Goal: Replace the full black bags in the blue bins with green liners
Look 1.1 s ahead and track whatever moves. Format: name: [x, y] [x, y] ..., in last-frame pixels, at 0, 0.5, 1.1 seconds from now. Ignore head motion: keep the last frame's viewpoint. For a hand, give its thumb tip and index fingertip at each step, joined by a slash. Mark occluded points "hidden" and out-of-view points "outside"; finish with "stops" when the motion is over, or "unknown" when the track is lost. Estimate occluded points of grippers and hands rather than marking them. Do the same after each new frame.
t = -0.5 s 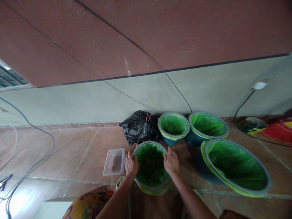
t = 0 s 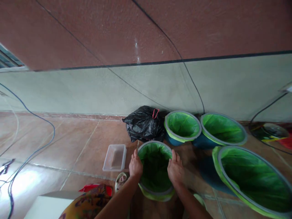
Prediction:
blue bin with green liner and grey rim: [156, 170] [155, 178] [153, 166]
right hand: [173, 160]/[173, 150] [173, 184]/[179, 176] [170, 158]/[172, 151]

